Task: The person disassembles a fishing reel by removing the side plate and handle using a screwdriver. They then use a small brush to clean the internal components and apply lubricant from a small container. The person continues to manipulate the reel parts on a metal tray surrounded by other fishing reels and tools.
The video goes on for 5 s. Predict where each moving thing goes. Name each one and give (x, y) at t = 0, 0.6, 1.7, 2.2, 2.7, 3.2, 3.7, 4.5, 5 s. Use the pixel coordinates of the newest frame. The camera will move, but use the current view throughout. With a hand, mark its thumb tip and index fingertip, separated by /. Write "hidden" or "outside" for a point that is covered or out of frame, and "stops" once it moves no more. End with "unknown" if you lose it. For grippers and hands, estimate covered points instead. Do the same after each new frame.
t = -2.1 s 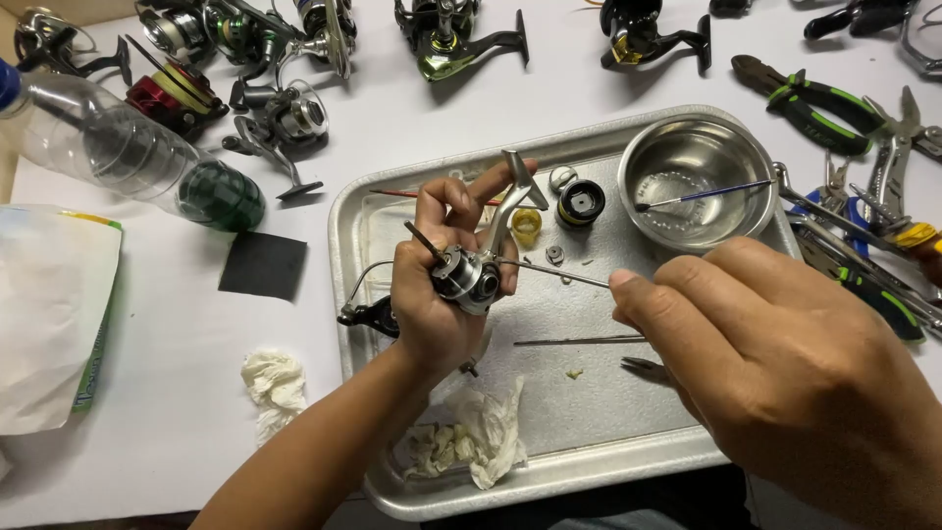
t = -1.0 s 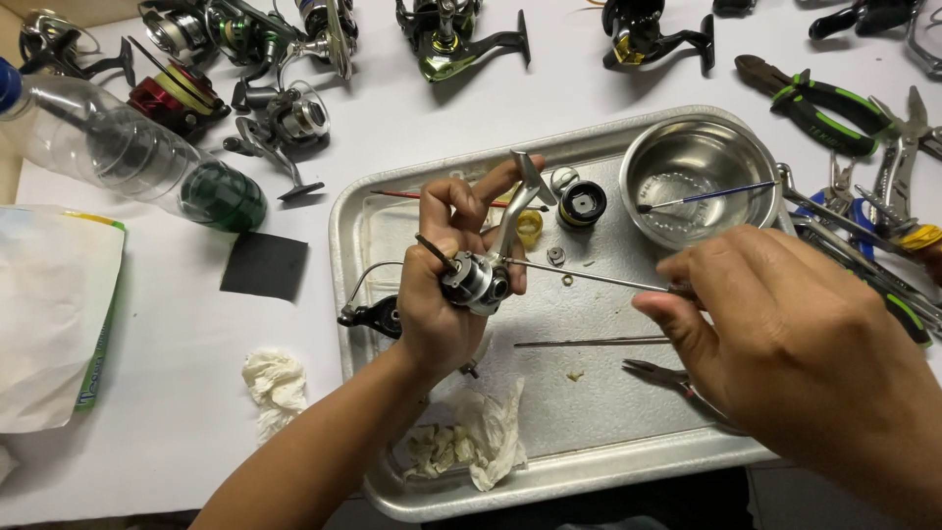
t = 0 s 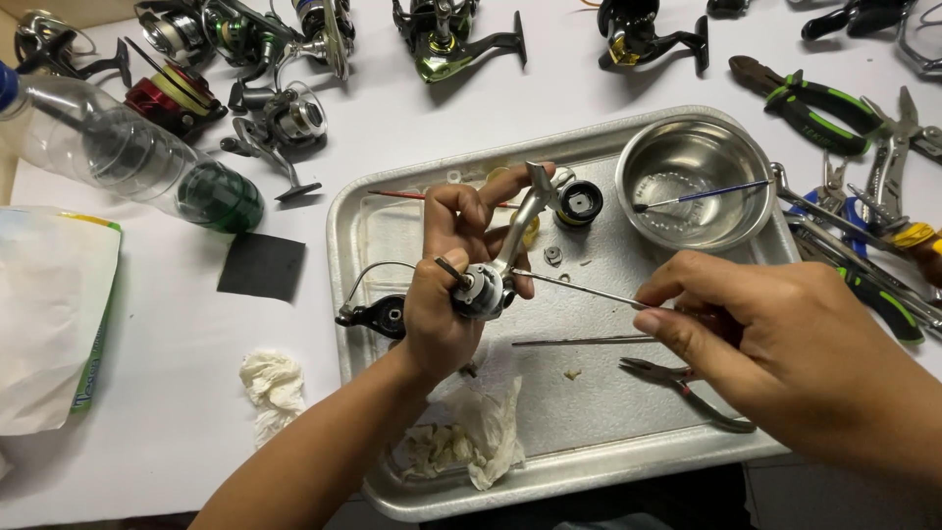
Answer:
long screwdriver with red handle: (606, 296) (598, 290) (601, 314) (600, 316) (601, 315) (599, 305) (607, 299) stops
right hand: (650, 323)/(651, 318) (655, 303)/(650, 296) (652, 337)/(613, 328) (652, 337)/(612, 331) (656, 334)/(614, 334) (656, 350)/(632, 310) (660, 319)/(665, 322) (659, 338)/(664, 331) (668, 323)/(654, 324)

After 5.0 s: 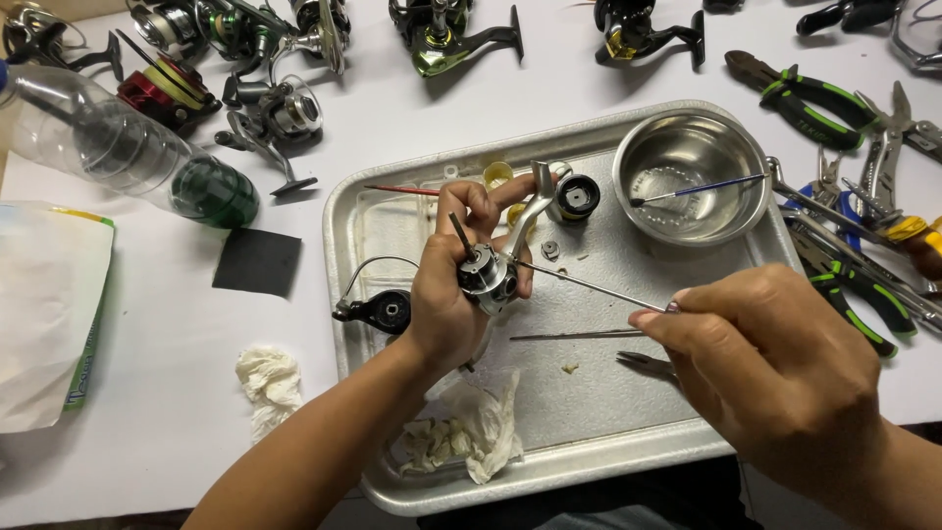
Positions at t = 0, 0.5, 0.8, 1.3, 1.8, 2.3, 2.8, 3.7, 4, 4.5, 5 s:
long screwdriver with red handle: (606, 291) (608, 289) (610, 286) (611, 287) (609, 291) (615, 296) (616, 296) (615, 292) (614, 292) (555, 248) (511, 285)
left hand: (472, 235)/(486, 222) (474, 236)/(488, 221) (474, 240)/(487, 219) (479, 241)/(489, 224) (477, 243)/(490, 222) (479, 249)/(489, 222) (476, 245)/(489, 221) (477, 244)/(490, 220) (477, 240)/(488, 223) (470, 225)/(492, 219) (469, 213)/(491, 215)
right hand: (664, 316)/(650, 317) (647, 303)/(698, 324) (648, 309)/(678, 298) (651, 294)/(676, 308) (667, 309)/(654, 313) (659, 306)/(687, 333) (636, 323)/(682, 307) (657, 317)/(676, 294) (653, 308)/(666, 301) (565, 288)/(564, 253) (521, 253)/(526, 244)

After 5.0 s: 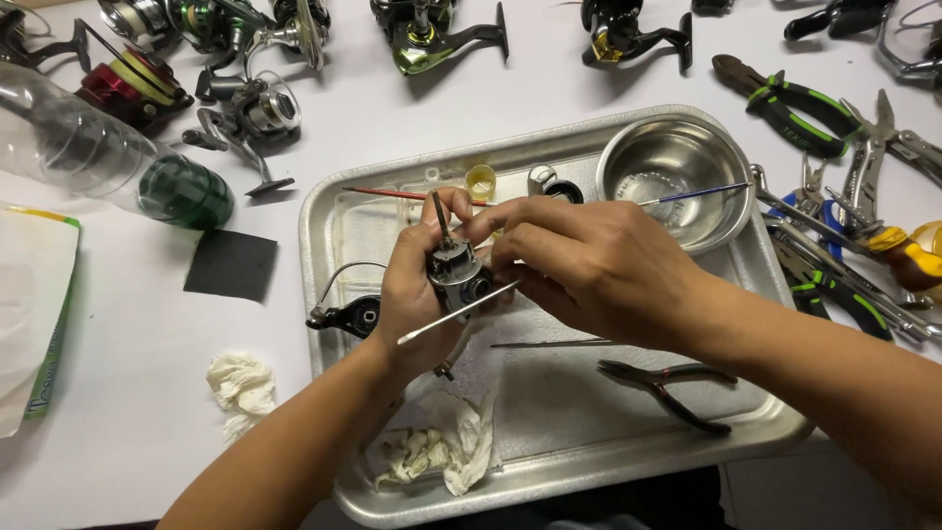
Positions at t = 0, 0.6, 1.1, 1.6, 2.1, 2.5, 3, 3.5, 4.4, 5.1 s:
silver fishing reel body: (461, 277) (376, 239) (412, 247) (429, 251) (437, 256) (439, 262) (440, 263) (440, 260) (438, 262) (444, 268)
long screwdriver with red handle: (486, 299) (501, 272) (528, 191) (587, 217) (558, 290) (554, 292) (551, 313) (549, 308) (534, 288) (555, 275)
left hand: (444, 223)/(467, 224) (330, 209)/(357, 190) (379, 211)/(398, 209) (412, 211)/(428, 198) (410, 199)/(438, 199) (410, 192)/(445, 200) (432, 213)/(448, 203) (421, 217)/(439, 199) (413, 207)/(427, 203) (432, 221)/(439, 187)
right hand: (496, 266)/(502, 256) (531, 271)/(519, 257) (589, 224)/(562, 191) (670, 231)/(632, 217) (619, 294)/(589, 297) (610, 298)/(585, 300) (600, 316)/(581, 343) (583, 303)/(572, 336) (577, 314)/(564, 292) (592, 296)/(573, 273)

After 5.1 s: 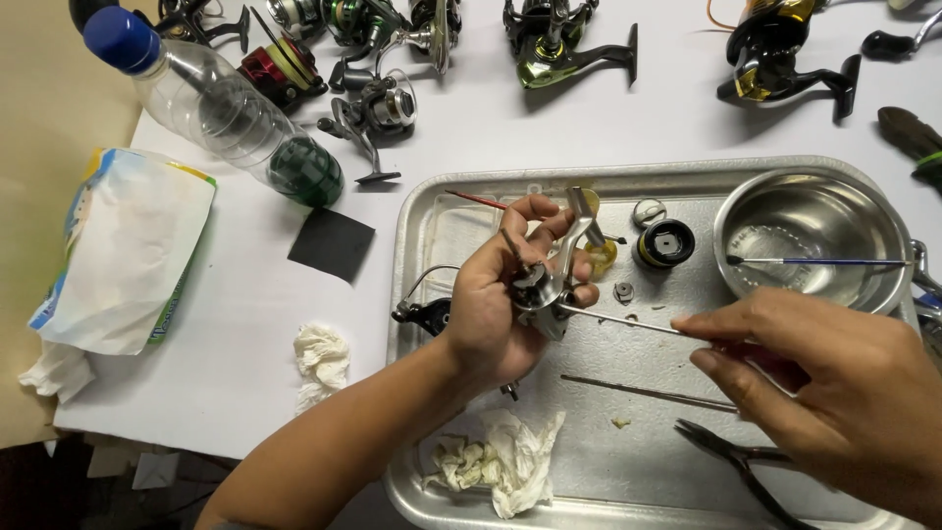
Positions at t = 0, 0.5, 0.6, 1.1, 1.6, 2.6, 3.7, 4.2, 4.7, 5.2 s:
silver fishing reel body: (540, 296) (538, 309) (537, 310) (543, 314) (541, 310) (530, 303) (533, 306) (532, 306) (543, 316) (535, 306)
long screwdriver with red handle: (659, 328) (651, 371) (652, 371) (645, 375) (632, 374) (648, 355) (627, 359) (609, 353) (616, 366) (624, 343)
left hand: (538, 247)/(551, 214) (538, 264)/(572, 222) (538, 266)/(572, 222) (541, 266)/(573, 225) (531, 288)/(540, 224) (522, 250)/(549, 218) (527, 254)/(551, 223) (538, 270)/(552, 227) (551, 285)/(570, 240) (540, 269)/(553, 233)
right hand: (700, 361)/(681, 331) (715, 401)/(686, 374) (706, 398)/(684, 369) (687, 405)/(664, 376) (670, 422)/(662, 395) (700, 397)/(682, 356) (676, 396)/(666, 371) (650, 397)/(678, 402) (688, 387)/(670, 384) (701, 339)/(726, 406)

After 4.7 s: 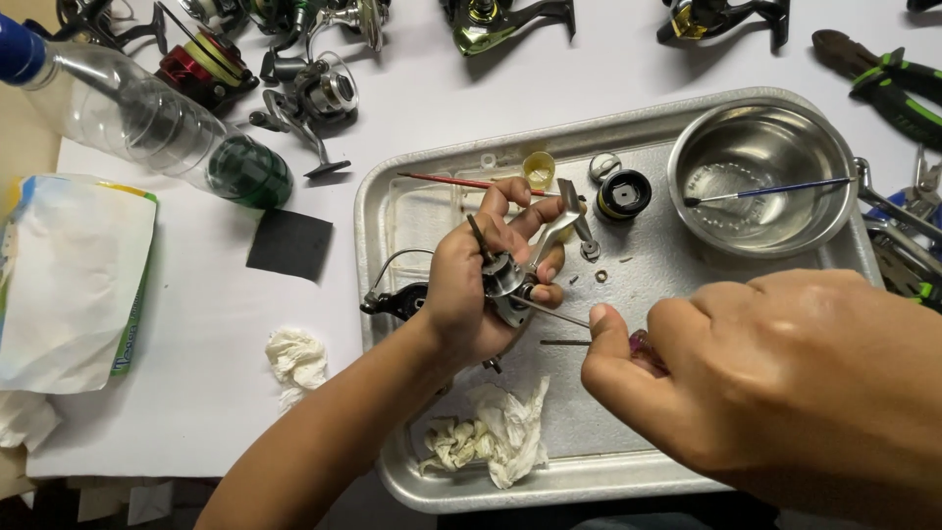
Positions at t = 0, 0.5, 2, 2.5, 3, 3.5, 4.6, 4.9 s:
silver fishing reel body: (508, 286) (498, 276) (495, 274) stops
long screwdriver with red handle: (581, 322) (582, 297) (593, 265) (599, 265) (605, 268) (598, 271) (606, 269) (607, 267)
left hand: (511, 252)/(525, 204) (497, 238)/(506, 200) (486, 237)/(493, 199) (485, 242)/(483, 195) (490, 245)/(488, 200) (483, 239)/(486, 200) stops
right hand: (653, 332)/(636, 332) (654, 281)/(687, 343) (593, 280)/(667, 253) (607, 283)/(675, 249) (605, 292)/(672, 243) (618, 274)/(693, 277) (632, 274)/(692, 266) (646, 277)/(674, 251)

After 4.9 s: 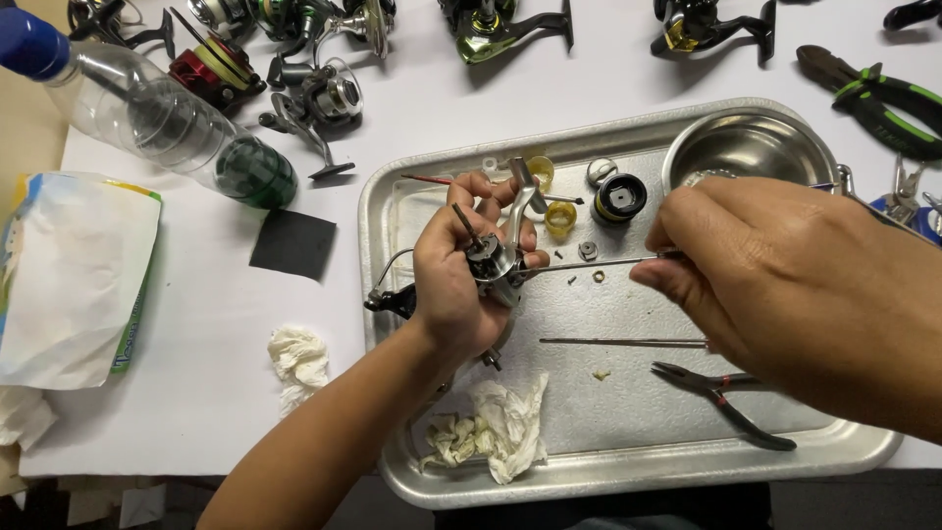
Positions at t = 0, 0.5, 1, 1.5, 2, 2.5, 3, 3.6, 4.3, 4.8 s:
silver fishing reel body: (495, 268) (494, 266) (492, 268) (493, 264) (496, 269) (494, 267) (494, 266) (489, 260) (474, 248) (479, 251)
long screwdriver with red handle: (608, 262) (611, 259) (612, 263) (611, 255) (612, 266) (613, 269) (619, 272) (511, 234) (513, 208) (511, 210)
left hand: (487, 233)/(493, 198) (486, 233)/(489, 197) (484, 231)/(490, 198) (482, 227)/(482, 199) (473, 221)/(484, 197) (472, 221)/(483, 198) (472, 216)/(486, 201) (464, 220)/(468, 195) (438, 224)/(422, 201) (442, 220)/(432, 202)
right hand: (645, 270)/(672, 247) (634, 274)/(675, 246) (638, 286)/(681, 246) (650, 274)/(669, 233) (660, 263)/(679, 266) (650, 291)/(672, 272) (669, 284)/(677, 274) (514, 286)/(526, 274) (497, 248)/(502, 256) (503, 253)/(508, 263)

